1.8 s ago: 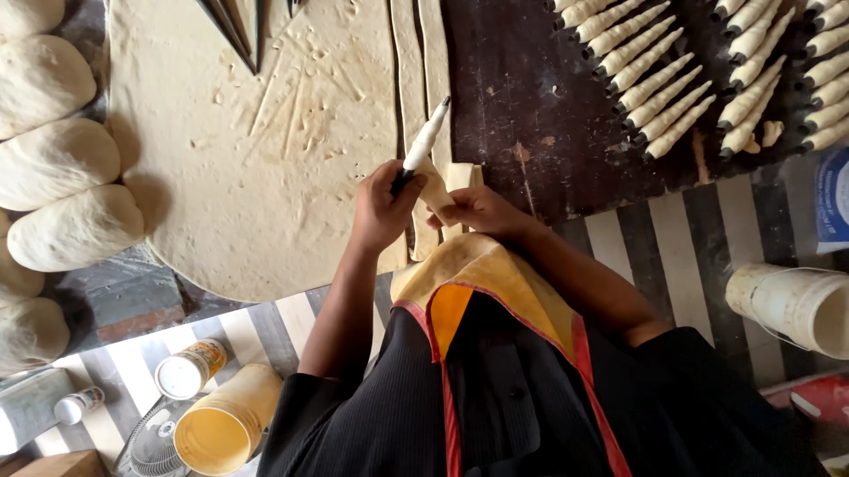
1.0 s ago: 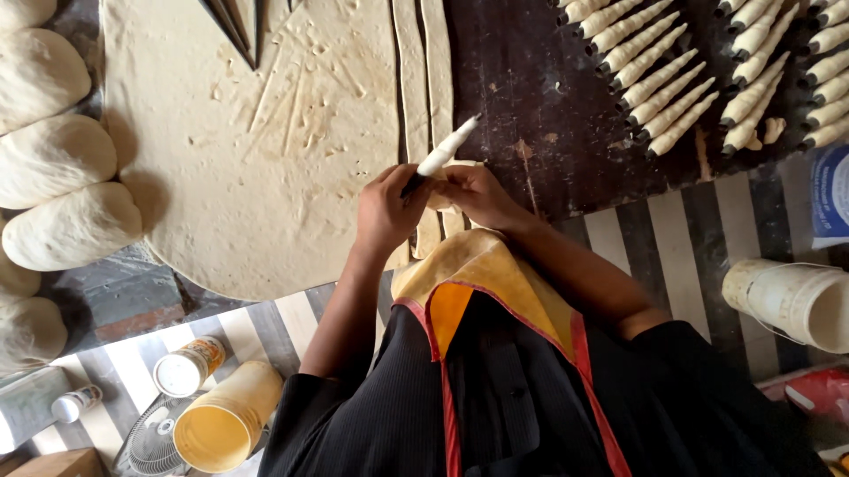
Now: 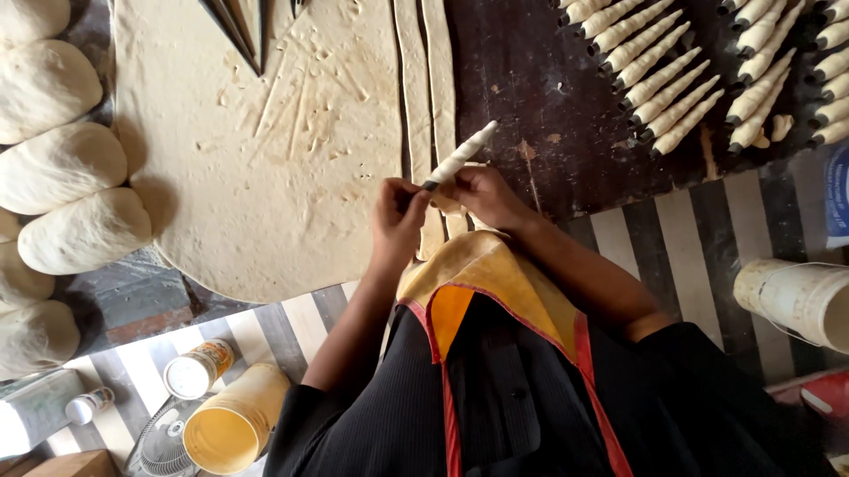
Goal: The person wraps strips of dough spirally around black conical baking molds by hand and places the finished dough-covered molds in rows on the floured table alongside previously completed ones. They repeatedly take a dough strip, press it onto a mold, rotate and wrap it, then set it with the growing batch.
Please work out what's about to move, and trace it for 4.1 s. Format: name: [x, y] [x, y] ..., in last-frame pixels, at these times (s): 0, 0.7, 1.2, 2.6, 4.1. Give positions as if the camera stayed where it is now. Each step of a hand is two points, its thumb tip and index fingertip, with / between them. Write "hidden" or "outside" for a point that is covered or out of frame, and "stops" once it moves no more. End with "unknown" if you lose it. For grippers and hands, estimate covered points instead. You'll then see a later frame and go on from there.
long strip of dough: [451, 208] [452, 216] [452, 218] [461, 225] [450, 230]
left hand: [424, 191]/[413, 192] [428, 199]/[422, 193] [425, 196]/[422, 196] [425, 200]/[424, 196] [443, 204]/[430, 196]

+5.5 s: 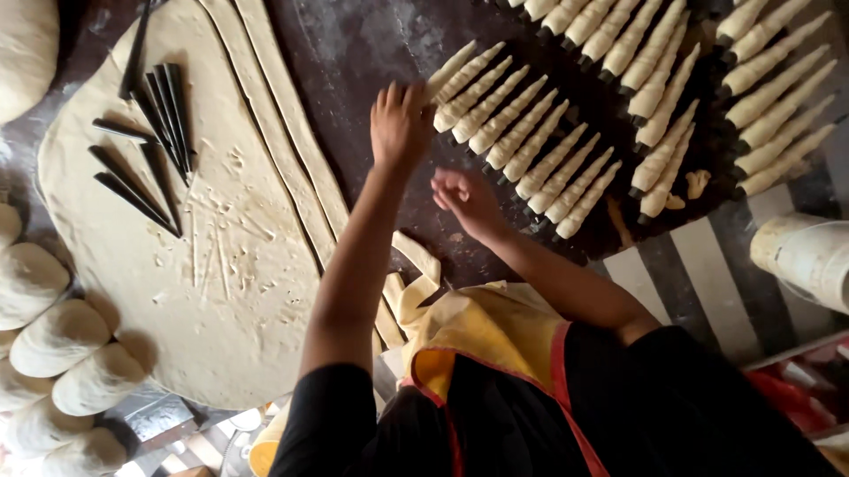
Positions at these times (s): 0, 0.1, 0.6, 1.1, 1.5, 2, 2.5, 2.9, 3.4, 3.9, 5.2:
black conical baking mold: [446, 72] [444, 58] [405, 59] stops
black conical baking mold: [178, 113] [178, 113] [164, 88] [151, 63] [140, 43] [192, 237] [366, 320] [370, 319] [382, 327] [393, 299] [385, 286]
long strip of dough: [418, 265] [418, 265] [410, 247] [404, 239] [390, 232] [384, 260] [400, 287] [402, 302] [403, 291] [407, 295] [394, 293]
left hand: [432, 105]/[422, 82] [431, 85]/[424, 64] [212, 116]/[181, 104] [144, 27]/outside [158, 29]/[141, 17] [207, 243]/[191, 242] [358, 321]/[354, 301] [356, 308]/[353, 294] [364, 322]/[392, 312] [378, 305]/[394, 293] [352, 286]/[367, 278]
right hand: [441, 190]/[438, 173] [434, 208]/[432, 195] [411, 234]/[410, 224] [420, 193]/[409, 184] [395, 212]/[383, 209] [392, 224]/[382, 221] [402, 239]/[393, 230] [395, 257]/[387, 254] [394, 242]/[381, 233] [394, 256]/[382, 248] [394, 257]/[383, 239]

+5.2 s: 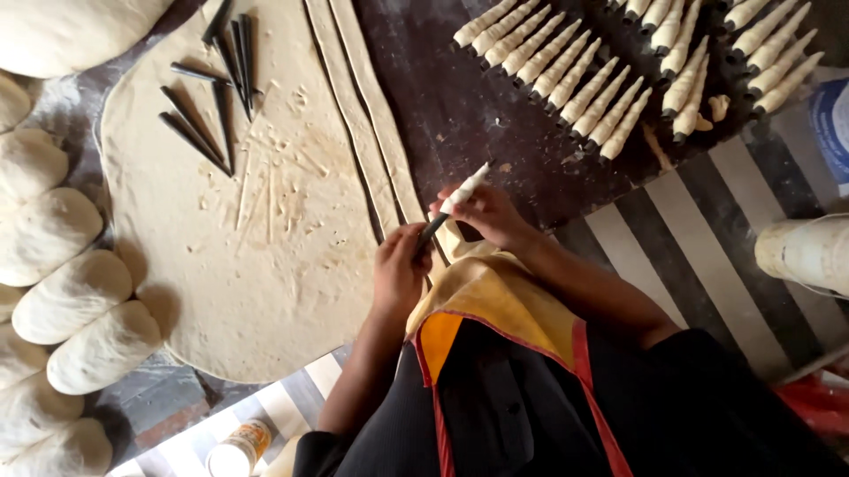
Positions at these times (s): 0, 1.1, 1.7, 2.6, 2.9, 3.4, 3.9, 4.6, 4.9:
black conical baking mold: [451, 205] [459, 193] [472, 198] [468, 189] [468, 188] [449, 177] [456, 187] [454, 183] [462, 179]
long strip of dough: [451, 238] [450, 240] [449, 248] [453, 249] [454, 251] [453, 252] [449, 250] [468, 247] [476, 244]
left hand: [411, 230]/[424, 227] [411, 225]/[424, 225] [420, 231]/[421, 230] [421, 226]/[427, 223] [421, 229]/[426, 229] [423, 228]/[425, 223] [415, 227]/[417, 232] [437, 235]/[432, 238] [458, 229]/[435, 226]
right hand: [454, 205]/[444, 191] [449, 216]/[440, 198] [443, 225]/[435, 208] [445, 222]/[439, 202] [443, 225]/[432, 208] [438, 224]/[430, 213] [437, 223]/[428, 205] [453, 224]/[441, 212] [459, 226]/[451, 220]

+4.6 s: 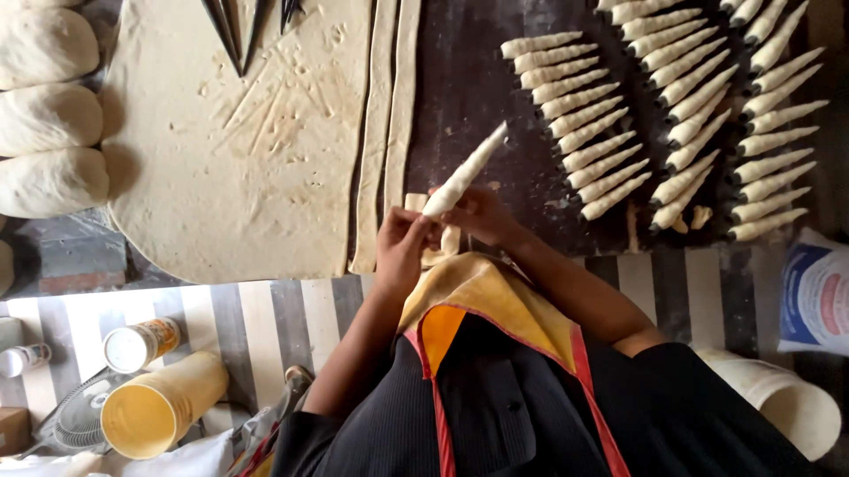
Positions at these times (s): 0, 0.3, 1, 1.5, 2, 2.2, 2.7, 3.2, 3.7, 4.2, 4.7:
black conical baking mold: [464, 174] [475, 171] [477, 153] [514, 107] [532, 46] [517, 20] [517, 20] [517, 20] [517, 20] hidden hidden
black conical baking mold: [255, 29] [255, 29] [255, 29] [255, 29] [255, 29] [255, 29] [262, 24] [269, 19] [276, 14] outside [407, 172]
long strip of dough: [450, 240] [458, 240] [473, 229] [445, 230] [433, 229] [437, 233] [453, 200] [455, 209] [458, 219] [457, 178] [448, 195]
left hand: [424, 219]/[418, 220] [448, 219]/[428, 209] [450, 181]/[442, 165] [489, 147]/[479, 129] [503, 70]/[507, 51] [460, 102]/[459, 72] [364, 215]/[362, 207] [291, 127]/[293, 129] [286, 18]/[276, 22] [244, 24]/[228, 0] [382, 196]/[391, 173]
right hand: [443, 214]/[435, 199] [449, 218]/[441, 211] [460, 205]/[451, 194] [469, 169]/[463, 168] [457, 207]/[459, 197] [449, 225]/[455, 209] [460, 157]/[460, 156] [455, 187]/[449, 188] [464, 204]/[459, 196] [462, 158]/[457, 150] [449, 161]/[444, 155]

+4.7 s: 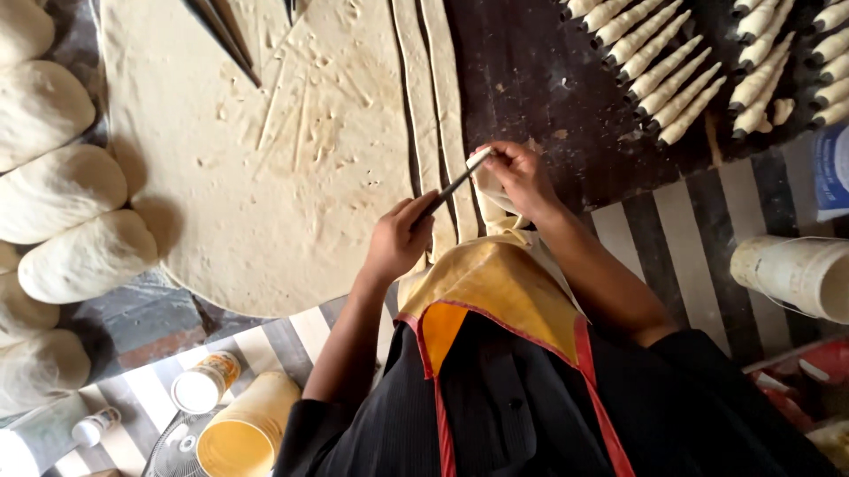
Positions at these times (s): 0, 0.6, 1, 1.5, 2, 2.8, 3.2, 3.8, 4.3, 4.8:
black conical baking mold: [448, 191] [472, 193] [472, 197] [478, 178] [486, 180] [505, 170] [503, 171] [517, 162] [492, 168] [497, 172]
long strip of dough: [490, 193] [489, 195] [484, 189] [481, 196] [480, 196] [489, 211] [485, 209] [482, 208] [481, 214] [480, 218]
left hand: [425, 215]/[430, 189] [438, 211]/[439, 197] [434, 212]/[450, 210] [442, 209]/[442, 189] [439, 212]/[447, 198] [442, 194]/[440, 196] [425, 185]/[439, 191] [438, 184]/[443, 182] [431, 185]/[435, 188] [429, 186]/[437, 185]
right hand: [484, 157]/[478, 152] [486, 162]/[478, 148] [488, 153]/[477, 148] [478, 159]/[461, 149] [471, 167]/[456, 157] [484, 165]/[473, 146] [483, 168]/[478, 146] [480, 175]/[474, 154] [469, 182]/[464, 157] [464, 184]/[460, 161]

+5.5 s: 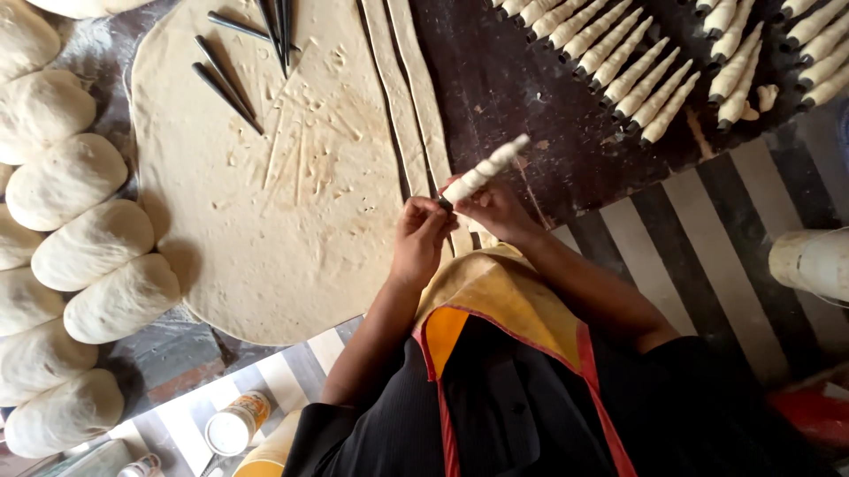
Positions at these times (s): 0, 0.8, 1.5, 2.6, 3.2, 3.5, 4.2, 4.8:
black conical baking mold: [483, 172] [481, 173] [473, 162] [448, 173] [459, 142] [480, 79] outside outside
long strip of dough: [482, 232] [483, 232] [480, 233] [467, 241] [468, 221] [472, 196] [479, 158] [479, 121]
left hand: [436, 206]/[434, 204] [430, 204]/[428, 201] [430, 205]/[428, 202] [445, 207]/[428, 194] [457, 174]/[438, 155] [472, 122]/[457, 104] outside outside
right hand: [455, 203]/[448, 187] [446, 204]/[438, 185] [444, 206]/[436, 192] [446, 228]/[444, 224] [457, 186]/[445, 188] [468, 140]/[460, 133] [478, 151]/[478, 144] [482, 99]/[470, 100]

